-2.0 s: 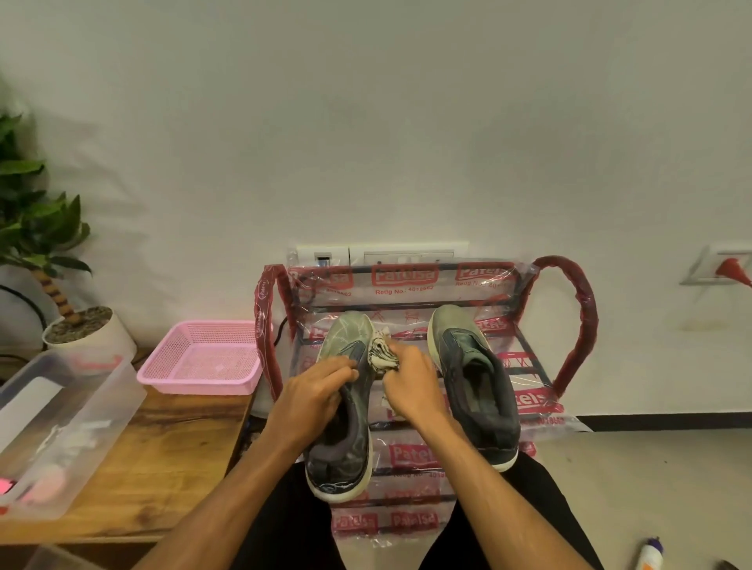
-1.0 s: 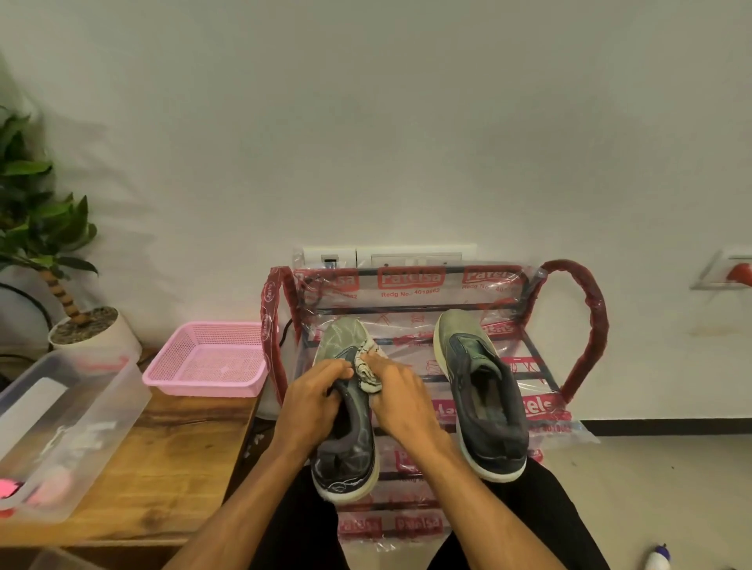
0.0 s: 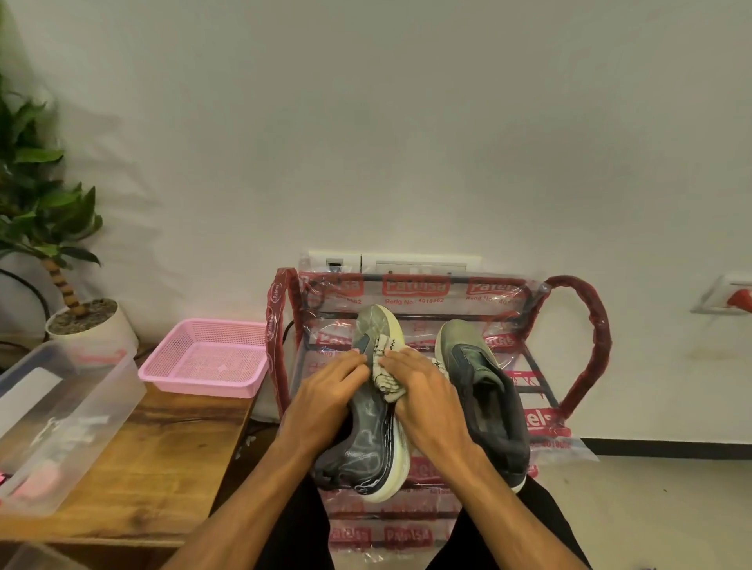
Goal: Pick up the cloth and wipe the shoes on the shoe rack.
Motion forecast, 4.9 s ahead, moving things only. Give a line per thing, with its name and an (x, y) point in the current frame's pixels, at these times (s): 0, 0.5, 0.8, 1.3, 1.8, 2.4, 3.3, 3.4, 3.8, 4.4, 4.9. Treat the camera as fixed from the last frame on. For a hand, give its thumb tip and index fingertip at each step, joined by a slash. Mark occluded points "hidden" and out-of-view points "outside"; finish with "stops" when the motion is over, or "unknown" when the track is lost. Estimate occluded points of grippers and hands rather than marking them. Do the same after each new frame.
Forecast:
grey-green sneaker: (369, 405) (370, 412) (368, 407) (370, 408) (370, 406) (374, 404) (379, 409) (378, 410) (373, 409) (381, 416) (363, 422)
white checked cloth: (389, 371) (392, 362) (390, 351) (387, 366) (385, 381) (393, 321) (397, 367) (402, 370) (388, 383) (406, 370) (405, 368)
left hand: (360, 381)/(368, 372) (365, 380)/(371, 373) (356, 377)/(369, 373) (353, 377)/(369, 370) (353, 377)/(372, 361) (348, 385)/(369, 370) (366, 381)/(380, 377) (364, 383)/(378, 378) (356, 382)/(374, 374) (371, 383)/(394, 369) (367, 388)/(392, 357)
right hand: (407, 386)/(380, 349) (397, 399)/(371, 365) (395, 371)/(369, 338) (396, 379)/(372, 358) (399, 395)/(369, 372) (418, 345)/(389, 306) (415, 380)/(386, 381) (422, 375)/(394, 376) (409, 397)/(379, 361) (420, 389)/(399, 371) (419, 376)/(397, 353)

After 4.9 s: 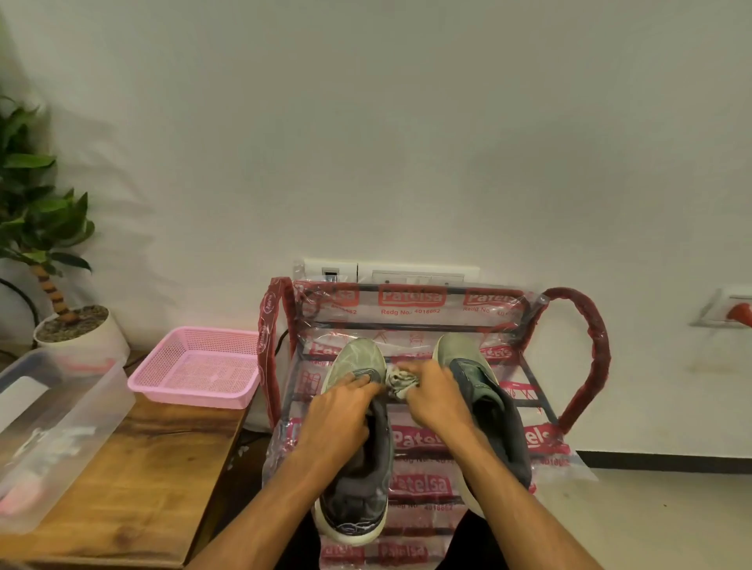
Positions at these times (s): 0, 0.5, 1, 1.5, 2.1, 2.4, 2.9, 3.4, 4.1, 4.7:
white checked cloth: (401, 381) (368, 348) (370, 350) (404, 356) (374, 337) (374, 343) (387, 345) (376, 345) (384, 343) (368, 354)
left hand: (362, 402)/(388, 370) (371, 400)/(386, 383) (371, 414)/(378, 401) (362, 402)/(379, 381) (358, 401)/(377, 371) (360, 419)/(379, 381) (377, 397)/(389, 370) (372, 410)/(387, 388) (360, 409)/(386, 380) (343, 401)/(360, 377)
right hand: (415, 389)/(393, 365) (386, 365)/(360, 336) (384, 367)/(366, 344) (421, 355)/(411, 359) (391, 357)/(366, 334) (390, 355)/(374, 338) (394, 344)/(384, 345) (391, 360)/(371, 334) (401, 356)/(384, 333) (384, 375)/(350, 357)

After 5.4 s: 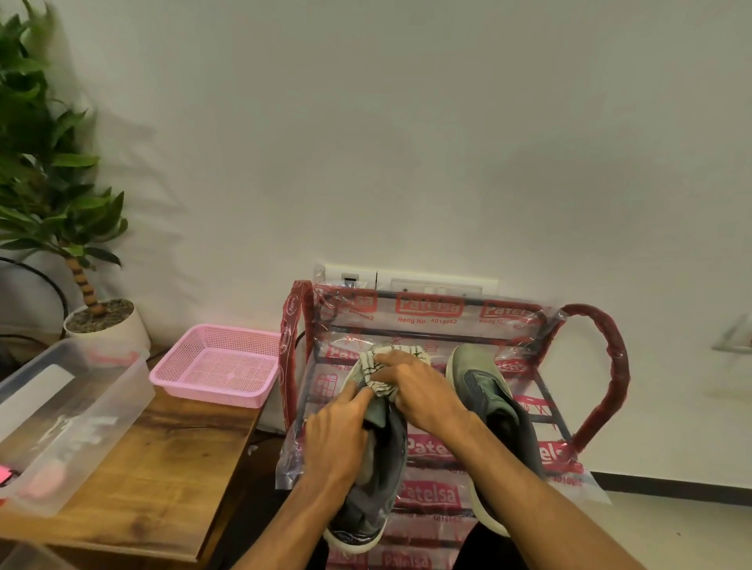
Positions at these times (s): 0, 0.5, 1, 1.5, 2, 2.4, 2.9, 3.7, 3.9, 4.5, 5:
white checked cloth: (383, 363) (396, 346) (376, 354) (384, 359) (386, 359) (385, 358) (402, 335) (415, 367) (410, 335) (384, 349) (386, 358)
left hand: (365, 402)/(379, 377) (370, 417)/(383, 383) (373, 420)/(385, 389) (378, 416)/(387, 391) (376, 412)/(387, 387) (377, 416)/(385, 391) (374, 413)/(386, 382) (372, 410)/(382, 382) (370, 408)/(380, 382) (377, 402)/(386, 388) (380, 398)/(386, 391)
right hand: (399, 379)/(371, 365) (415, 360)/(391, 335) (392, 376)/(358, 359) (401, 377)/(375, 362) (405, 373)/(378, 354) (406, 375)/(375, 356) (420, 352)/(398, 319) (427, 362)/(413, 373) (432, 344)/(407, 328) (398, 370)/(383, 338) (398, 380)/(373, 353)

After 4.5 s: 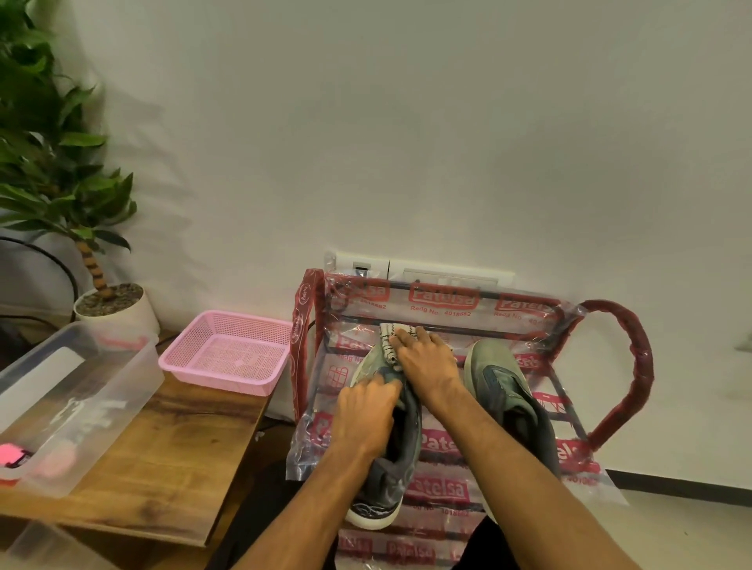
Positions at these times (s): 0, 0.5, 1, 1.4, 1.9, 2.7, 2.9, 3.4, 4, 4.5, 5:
grey-green sneaker: (383, 431) (384, 430) (382, 427) (381, 427) (381, 427) (371, 401) (365, 404) (365, 403) (368, 406) (369, 407) (372, 411)
white checked cloth: (395, 341) (397, 349) (394, 341) (393, 340) (395, 336) (407, 328) (404, 342) (420, 325) (394, 365) (396, 368) (408, 358)
left hand: (388, 394)/(397, 380) (392, 391)/(397, 384) (387, 390)/(392, 380) (388, 395)/(394, 369) (385, 407)/(396, 361) (397, 373)/(402, 352) (399, 381)/(410, 360) (379, 383)/(382, 354) (378, 403)/(385, 389) (376, 402)/(382, 393) (379, 394)/(373, 364)
right hand: (409, 362)/(394, 329) (409, 373)/(384, 344) (401, 366)/(386, 344) (412, 365)/(387, 325) (413, 360)/(389, 320) (424, 352)/(403, 312) (424, 370)/(394, 337) (437, 354)/(413, 326) (402, 375)/(386, 370) (409, 375)/(386, 372) (426, 373)/(397, 363)

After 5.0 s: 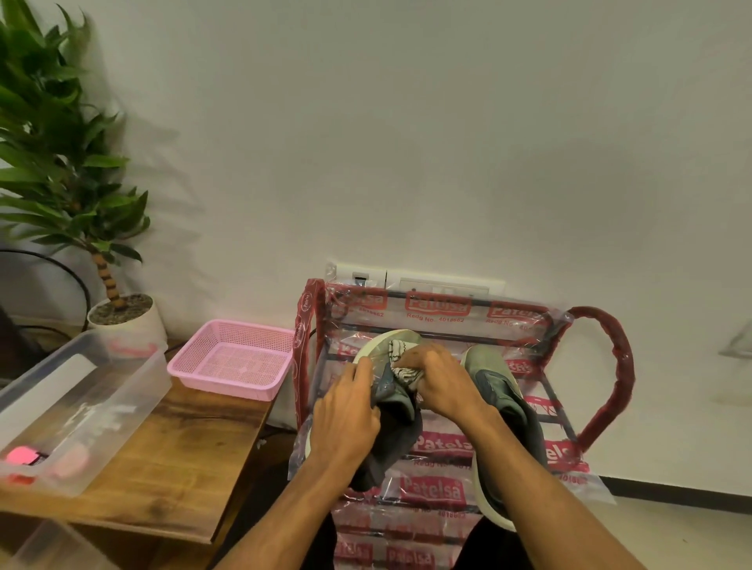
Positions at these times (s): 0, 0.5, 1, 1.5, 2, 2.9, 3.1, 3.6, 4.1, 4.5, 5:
white checked cloth: (404, 362) (396, 374) (409, 369) (388, 382) (415, 346) (430, 337) (419, 336) (398, 337) (395, 341) (385, 350) (411, 341)
left hand: (377, 394)/(371, 367) (373, 397)/(373, 391) (369, 391)/(368, 384) (366, 398)/(371, 392) (372, 396)/(375, 391) (370, 402)/(377, 377) (380, 420)/(391, 387) (373, 419)/(381, 390) (373, 405)/(386, 383) (372, 413)/(386, 387) (381, 414)/(390, 392)
right hand: (421, 376)/(394, 366) (411, 387)/(400, 383) (420, 378)/(396, 361) (399, 390)/(377, 380) (434, 365)/(413, 355) (445, 357)/(421, 340) (438, 352)/(414, 326) (414, 363)/(395, 326) (412, 363)/(393, 329) (392, 377)/(375, 357) (422, 354)/(418, 339)

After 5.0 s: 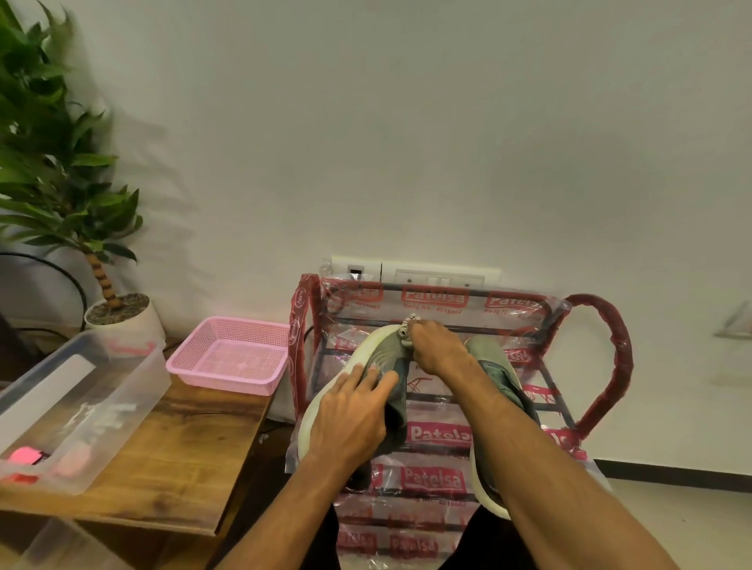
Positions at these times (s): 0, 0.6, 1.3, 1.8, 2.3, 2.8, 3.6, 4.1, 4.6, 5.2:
white checked cloth: (408, 331) (378, 336) (379, 343) (395, 329) (393, 332) (388, 324) (386, 336) (389, 332) (378, 351) (387, 340)
left hand: (378, 405)/(386, 382) (360, 401)/(373, 371) (358, 386)/(368, 356) (367, 405)/(374, 379) (364, 395)/(372, 371) (368, 405)/(374, 380) (370, 409)/(377, 381) (371, 411)/(377, 379) (360, 408)/(370, 373) (364, 403)/(370, 376)
right hand: (419, 344)/(414, 329) (391, 362)/(370, 328) (390, 361)/(377, 349) (393, 347)/(385, 334) (413, 358)/(381, 328) (403, 337)/(387, 312) (384, 354)/(381, 334) (378, 339)/(387, 340) (367, 351)/(382, 361) (380, 342)/(389, 345)

